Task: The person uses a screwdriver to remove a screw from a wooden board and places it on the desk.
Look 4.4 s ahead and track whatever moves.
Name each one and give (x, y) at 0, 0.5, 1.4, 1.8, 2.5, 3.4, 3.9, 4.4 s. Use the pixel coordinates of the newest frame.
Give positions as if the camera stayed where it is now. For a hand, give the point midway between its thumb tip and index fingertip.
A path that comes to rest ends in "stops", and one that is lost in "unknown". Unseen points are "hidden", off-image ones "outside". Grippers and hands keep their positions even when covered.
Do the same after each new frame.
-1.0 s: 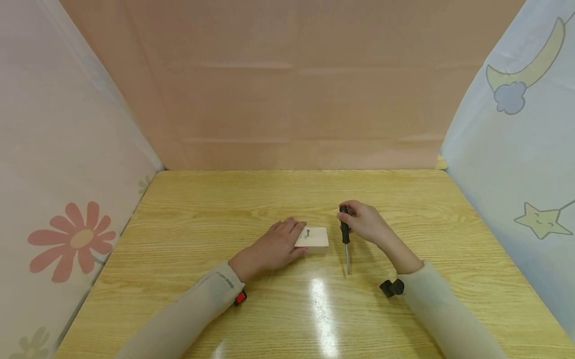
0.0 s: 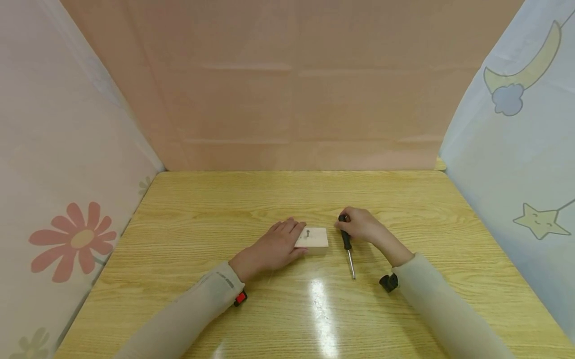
black-handled screwdriver: (347, 242) (347, 243) (348, 243) (347, 242) (344, 228) stops
right hand: (343, 223) (344, 227) (342, 225) (338, 228) (321, 243) (324, 254) stops

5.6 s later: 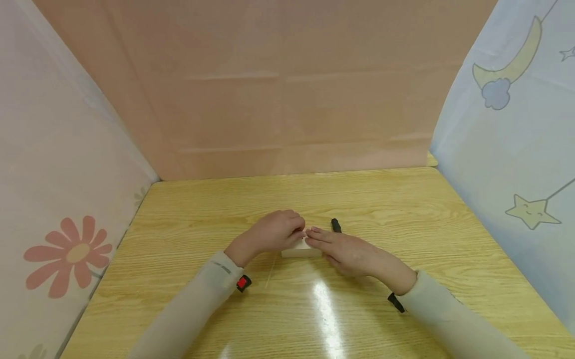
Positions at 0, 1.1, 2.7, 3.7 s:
small dark screw: (304, 233) (302, 236) (261, 234) (268, 251)
left hand: (306, 238) (303, 236) (265, 234) (269, 251)

